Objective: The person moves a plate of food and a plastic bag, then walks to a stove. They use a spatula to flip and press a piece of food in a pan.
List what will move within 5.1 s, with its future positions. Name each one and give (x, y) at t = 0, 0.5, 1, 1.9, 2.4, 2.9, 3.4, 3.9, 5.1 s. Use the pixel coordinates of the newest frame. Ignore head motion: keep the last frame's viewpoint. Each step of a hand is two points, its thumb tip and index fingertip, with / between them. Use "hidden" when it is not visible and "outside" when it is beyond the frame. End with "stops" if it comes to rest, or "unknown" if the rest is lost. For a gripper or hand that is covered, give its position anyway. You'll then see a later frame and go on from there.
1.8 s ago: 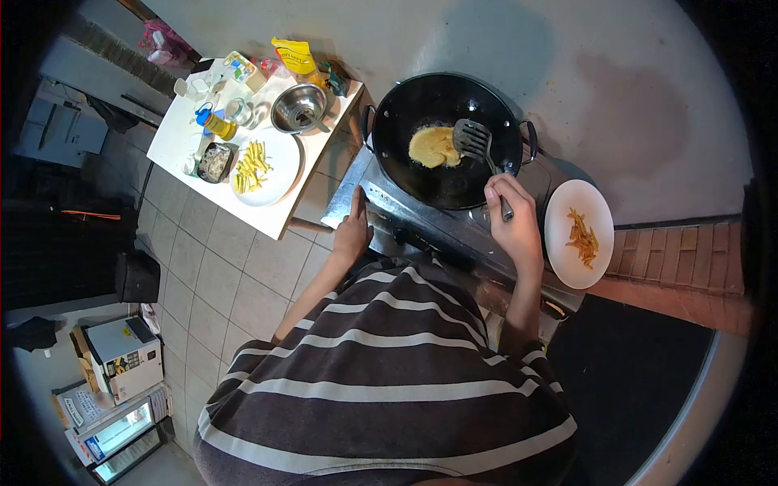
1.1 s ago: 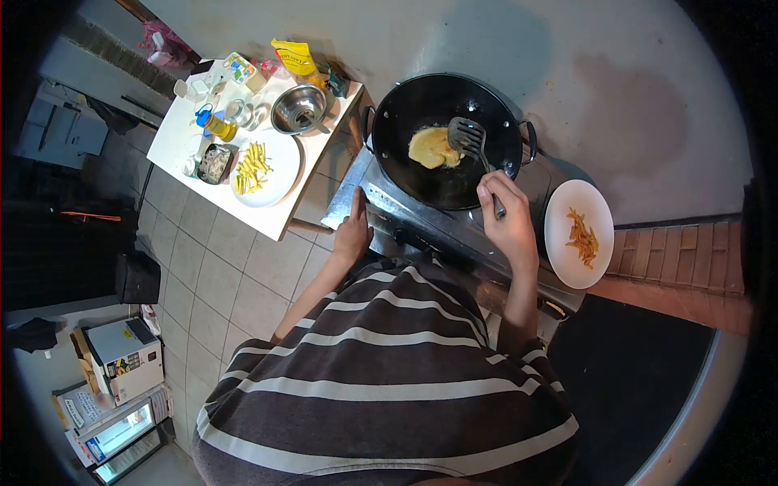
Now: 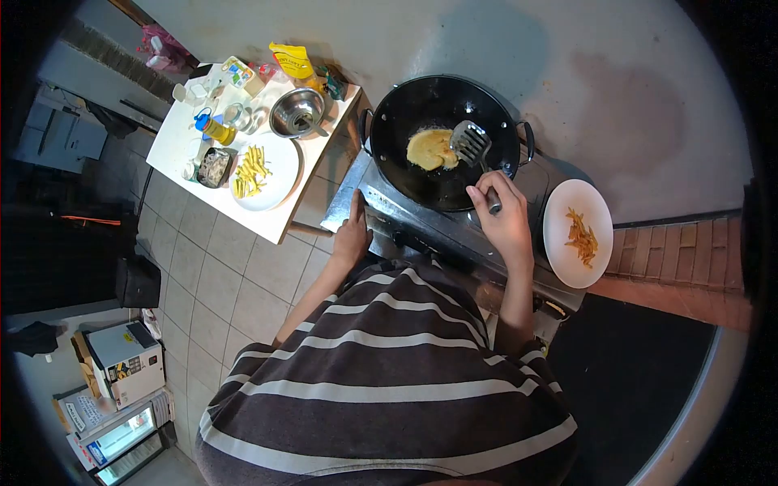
black slotted spatula: (481, 158) (468, 156) (450, 141) (451, 141) (449, 141) (449, 142) (456, 143) (455, 139) (447, 140)
right hand: (476, 184)/(485, 188) (476, 162)/(482, 162) (458, 117)/(466, 117) (463, 111)/(469, 114) (458, 105)/(466, 108) (460, 111)/(467, 113) (473, 111)/(478, 115) (465, 110)/(470, 113) (462, 112)/(469, 114)

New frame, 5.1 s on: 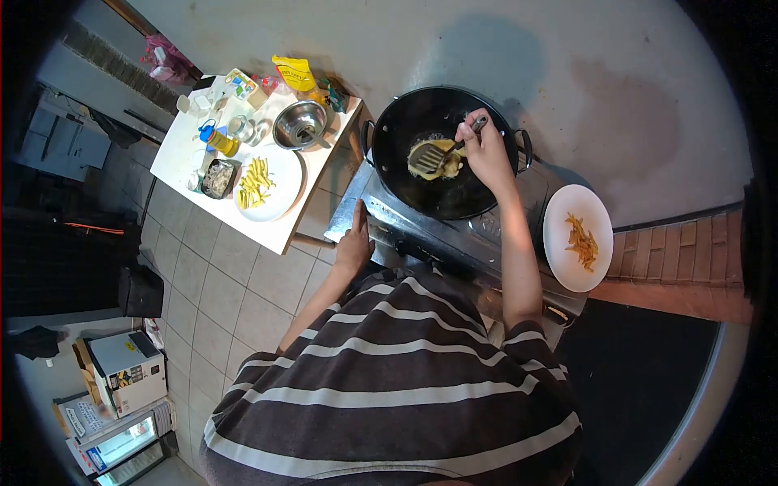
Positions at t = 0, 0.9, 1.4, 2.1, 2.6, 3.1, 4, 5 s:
black slotted spatula: (446, 149) (453, 144) (446, 150) (440, 146) (453, 159) (476, 183) (452, 177) (469, 166)
left hand: (367, 239)/(362, 204) (366, 239)/(360, 204) (367, 240)/(361, 204) (366, 241)/(360, 203) (366, 240)/(360, 202) (364, 239)/(361, 204) (364, 226)/(363, 204) (365, 205)/(352, 208)
right hand: (461, 122)/(467, 123) (464, 120)/(469, 125) (455, 118)/(462, 122) (444, 114)/(451, 118) (465, 140)/(470, 142) (496, 173)/(499, 179) (454, 149)/(468, 151) (478, 131)/(488, 140)

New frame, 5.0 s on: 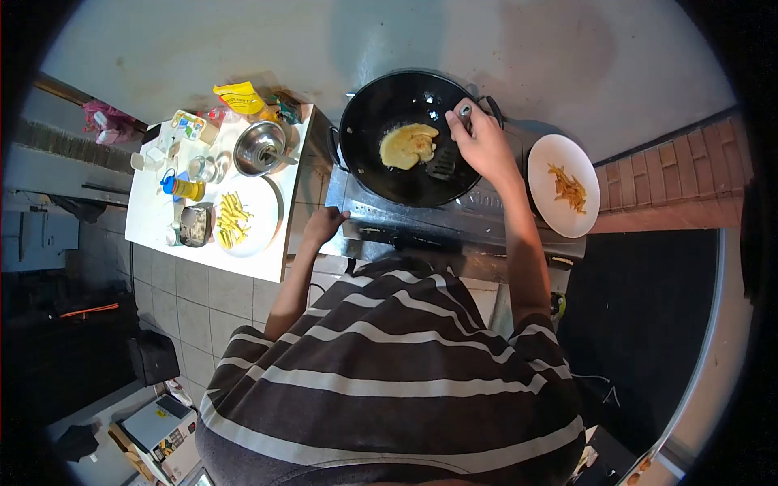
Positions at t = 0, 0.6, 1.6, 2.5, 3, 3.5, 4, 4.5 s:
black slotted spatula: (449, 149) (444, 139) (463, 127) (444, 114) (446, 119) (451, 117) (448, 116) (464, 106)
right hand: (449, 113)/(460, 119) (445, 99)/(456, 106) (471, 113)/(478, 114) (463, 108)/(465, 113) (473, 115)/(468, 114) (482, 118)/(475, 115) (473, 118)/(468, 114) (486, 114)/(485, 106)

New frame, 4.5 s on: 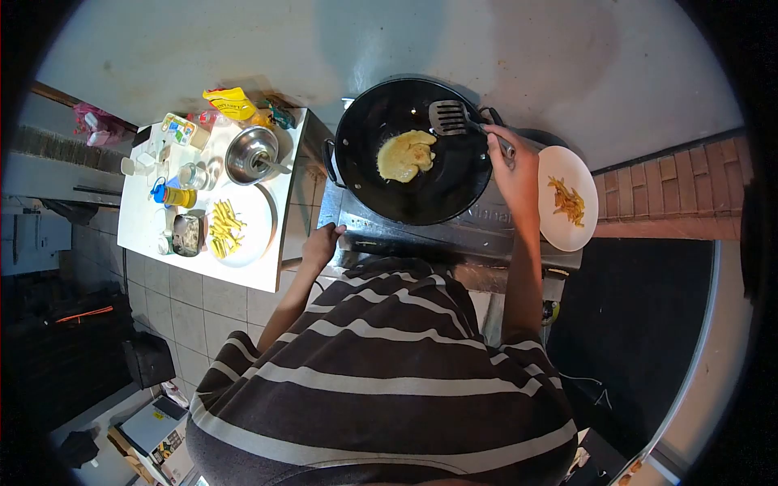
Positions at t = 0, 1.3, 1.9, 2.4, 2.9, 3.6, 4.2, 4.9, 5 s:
black slotted spatula: (469, 125) (462, 130) (462, 130) (469, 143) (476, 164) (468, 164) (463, 180) (442, 188) (439, 189)
right hand: (492, 135)/(491, 126) (482, 134)/(480, 129) (479, 133)/(479, 127) (485, 137)/(489, 137) (491, 140)/(504, 159) (476, 140)/(497, 162) (465, 144)/(493, 165) (456, 147)/(469, 169) (456, 148)/(468, 169)

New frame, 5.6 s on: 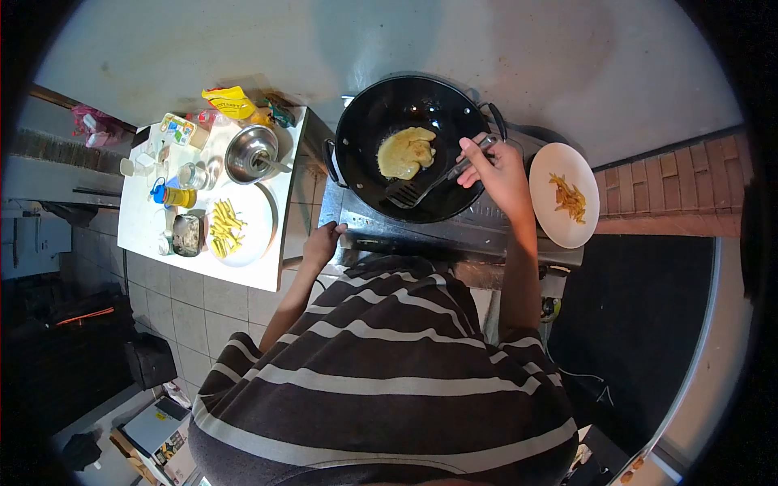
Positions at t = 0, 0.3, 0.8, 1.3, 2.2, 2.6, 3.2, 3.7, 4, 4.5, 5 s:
black slotted spatula: (434, 183) (436, 182) (438, 180) (440, 179) (443, 177) (445, 177) (453, 184) (475, 170) (472, 173) (453, 177) (458, 168)

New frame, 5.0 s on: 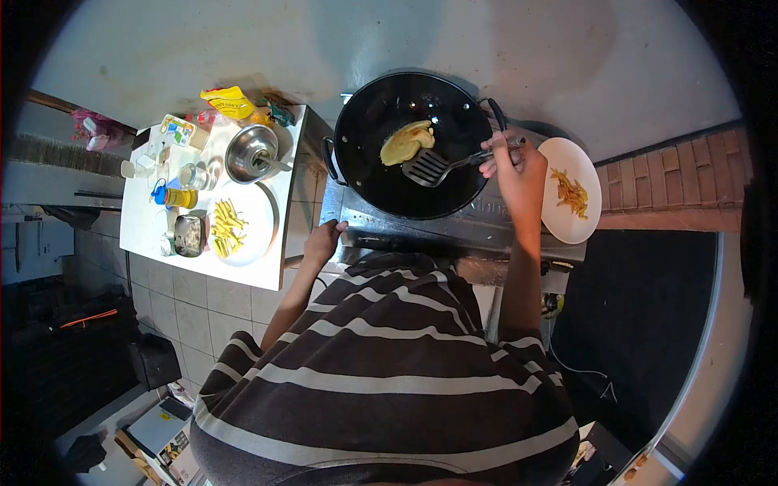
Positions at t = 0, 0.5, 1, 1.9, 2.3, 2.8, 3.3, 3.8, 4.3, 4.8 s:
black slotted spatula: (457, 164) (454, 161) (453, 170) (487, 171) (431, 155) (401, 161) (405, 153) (397, 164) (397, 166) (465, 127)
flat golden piece of food: (407, 143) (407, 142) (409, 148) (415, 158) (415, 158) (414, 150) (412, 153) (417, 149) (417, 150) (412, 156)
right hand: (496, 131)/(491, 139) (483, 130)/(482, 142) (478, 136)/(480, 152) (508, 146)/(513, 157) (445, 160)/(449, 154) (409, 178)/(410, 166) (415, 176)/(416, 163) (403, 196)/(401, 185) (394, 202)/(393, 193) (476, 150)/(476, 143)

